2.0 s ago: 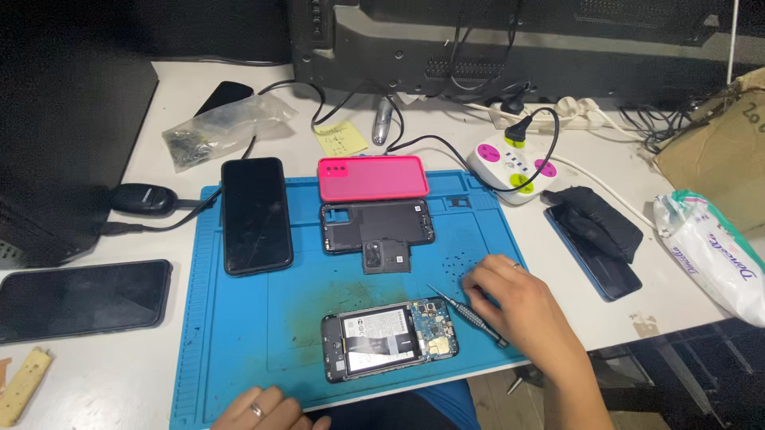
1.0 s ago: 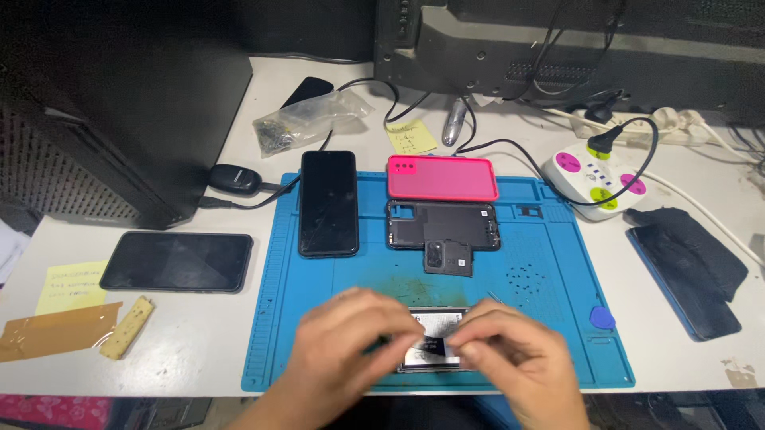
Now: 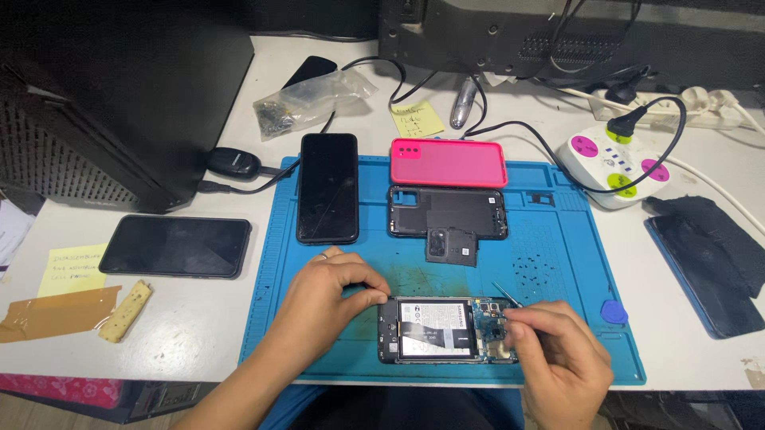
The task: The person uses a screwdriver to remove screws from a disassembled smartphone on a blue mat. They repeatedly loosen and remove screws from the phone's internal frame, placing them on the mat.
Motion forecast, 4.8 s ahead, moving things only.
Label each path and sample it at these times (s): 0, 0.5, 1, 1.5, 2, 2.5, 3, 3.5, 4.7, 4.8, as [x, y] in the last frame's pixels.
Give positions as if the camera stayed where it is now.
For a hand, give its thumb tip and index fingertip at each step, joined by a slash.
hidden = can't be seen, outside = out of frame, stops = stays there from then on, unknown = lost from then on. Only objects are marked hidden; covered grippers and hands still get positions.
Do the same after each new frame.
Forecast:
grey metal precision screwdriver: [510, 299] [510, 299] [510, 299] [510, 299] [510, 299] [510, 299] [510, 299] [510, 299] [444, 289] [442, 290]
left hand: [388, 297]/[388, 294] [382, 301]/[387, 294] [383, 308]/[386, 303] [384, 310]/[384, 306] [381, 308]/[387, 299] [381, 308]/[389, 300] [380, 305]/[387, 298] [377, 304]/[383, 288] [391, 373]/[381, 298] [389, 372]/[381, 298]
right hand: [515, 319]/[510, 314] [518, 318]/[515, 311] [517, 319]/[514, 316] [519, 320]/[515, 318] [518, 319]/[517, 315] [519, 319]/[516, 317] [520, 320]/[516, 314] [566, 347]/[590, 323] [424, 296]/[430, 282] [422, 296]/[429, 283]

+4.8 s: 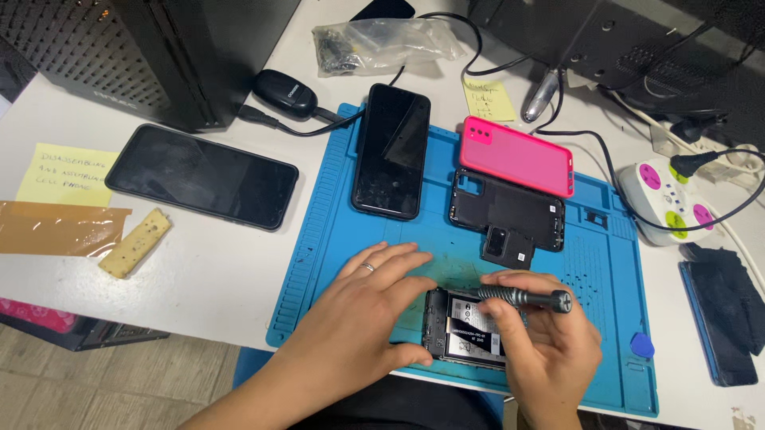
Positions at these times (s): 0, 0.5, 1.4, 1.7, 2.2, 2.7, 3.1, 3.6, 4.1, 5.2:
grey metal precision screwdriver: [512, 295] [499, 294] [487, 281] [485, 279] [505, 290] [493, 283] [492, 281] [498, 283] [510, 292] [552, 311]
left hand: [430, 366]/[435, 287] [431, 366]/[433, 287] [431, 369]/[434, 288] [432, 368]/[434, 290] [431, 369]/[434, 290] [432, 369]/[436, 290] [433, 368]/[435, 291] [434, 368]/[437, 290] [445, 300]/[439, 299] [439, 289]/[444, 290]
right hand: [496, 298]/[504, 286] [476, 298]/[485, 285] [484, 289]/[462, 274] [459, 278]/[472, 283] [517, 286]/[485, 278] [505, 277]/[481, 272] [504, 276]/[480, 270] [513, 275]/[488, 272] [533, 283]/[507, 280] [582, 304]/[557, 296]

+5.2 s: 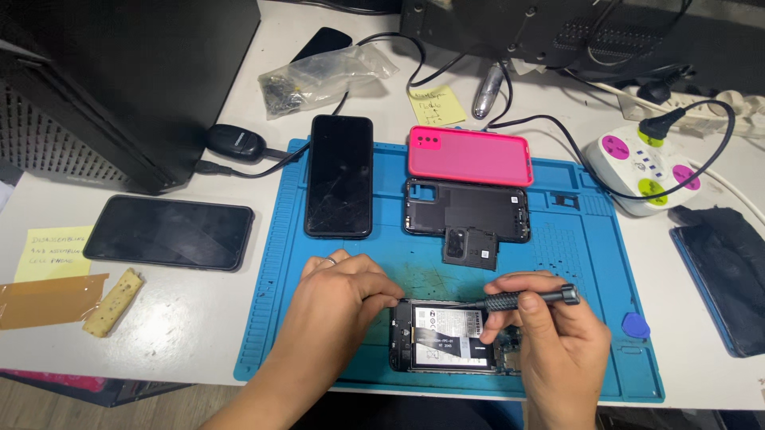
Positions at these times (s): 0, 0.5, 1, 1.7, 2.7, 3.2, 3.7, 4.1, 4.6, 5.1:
grey metal precision screwdriver: [507, 302] [514, 304] [516, 304] [510, 306] [485, 293] [459, 289] [446, 279] stops
left hand: [396, 298]/[403, 298] [394, 299]/[403, 296] [399, 307]/[397, 302] [382, 322]/[399, 302] [388, 329]/[393, 303] [395, 364]/[400, 325] [389, 355]/[397, 324] [377, 344]/[378, 329] [379, 354]/[392, 325] [381, 355]/[393, 326]
right hand: [526, 291]/[506, 287] [535, 298]/[511, 291] [538, 298]/[514, 291] [531, 299]/[506, 292] [472, 299]/[468, 279] [450, 300]/[453, 279] [435, 289]/[436, 271] [439, 290]/[440, 269] [443, 290]/[444, 268] [437, 291]/[437, 270]

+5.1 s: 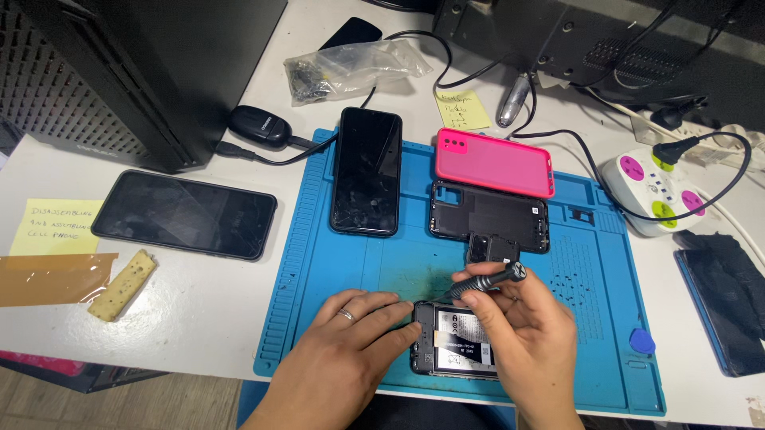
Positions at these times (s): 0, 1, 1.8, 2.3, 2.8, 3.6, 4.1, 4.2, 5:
grey metal precision screwdriver: [482, 282] [480, 283] [450, 273] [450, 274] [452, 278] [470, 288] [608, 318] [599, 320] [586, 328]
left hand: [405, 354]/[419, 325] [406, 355]/[420, 326] [404, 354]/[418, 329] [404, 352]/[419, 330] [404, 352]/[418, 327] [404, 356]/[419, 330] [379, 307]/[406, 309] [407, 300]/[405, 308] [407, 297]/[413, 308]
right hand: [470, 293]/[469, 272] [466, 294]/[466, 274] [457, 273]/[428, 263] [461, 272]/[434, 267] [453, 279]/[475, 280] [466, 294]/[453, 287] [610, 320]/[612, 310] [598, 323]/[600, 311] [591, 329]/[587, 318]

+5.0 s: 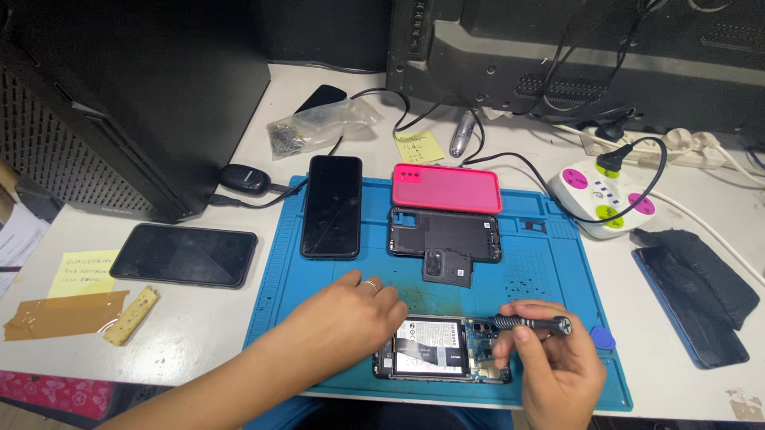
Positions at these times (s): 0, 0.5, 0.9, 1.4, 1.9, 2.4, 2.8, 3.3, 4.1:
grey metal precision screwdriver: [519, 324] [495, 314] [424, 285] [419, 291] [396, 296] [406, 295] [439, 301] [489, 314] [493, 315]
left hand: [372, 314]/[377, 323] [390, 360]/[381, 308] [386, 365]/[376, 315] [383, 364]/[374, 314] [385, 365]/[376, 315] [383, 366]/[374, 316] [375, 334]/[378, 314] [379, 310]/[376, 320] [263, 265]/[269, 271]
right hand: [522, 325]/[519, 315] [495, 312]/[504, 307] [409, 290]/[416, 284] [409, 293]/[417, 287] [396, 300]/[386, 292] [401, 298]/[401, 292] [442, 298]/[434, 296] [499, 313]/[495, 310] [501, 313]/[500, 308]

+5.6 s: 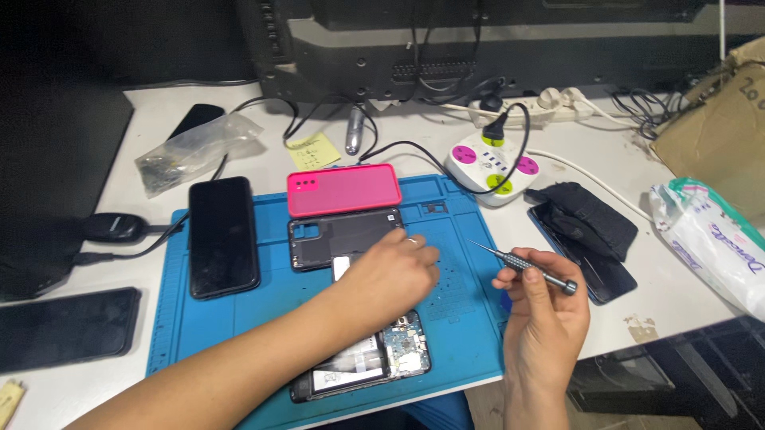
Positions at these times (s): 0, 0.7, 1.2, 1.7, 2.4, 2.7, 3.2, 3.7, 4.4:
grey metal precision screwdriver: [524, 265] [451, 296] [445, 298] stops
left hand: [422, 280]/[416, 286] [282, 326]/[286, 330] [285, 334]/[287, 335] [288, 330]/[290, 334] [284, 342]/[293, 335] [286, 343]/[294, 335] [291, 348]/[295, 344] [259, 326]/[265, 325] [268, 328]/[266, 331]
right hand: [529, 268]/[536, 257] [445, 301]/[461, 284] [441, 301]/[457, 288] stops

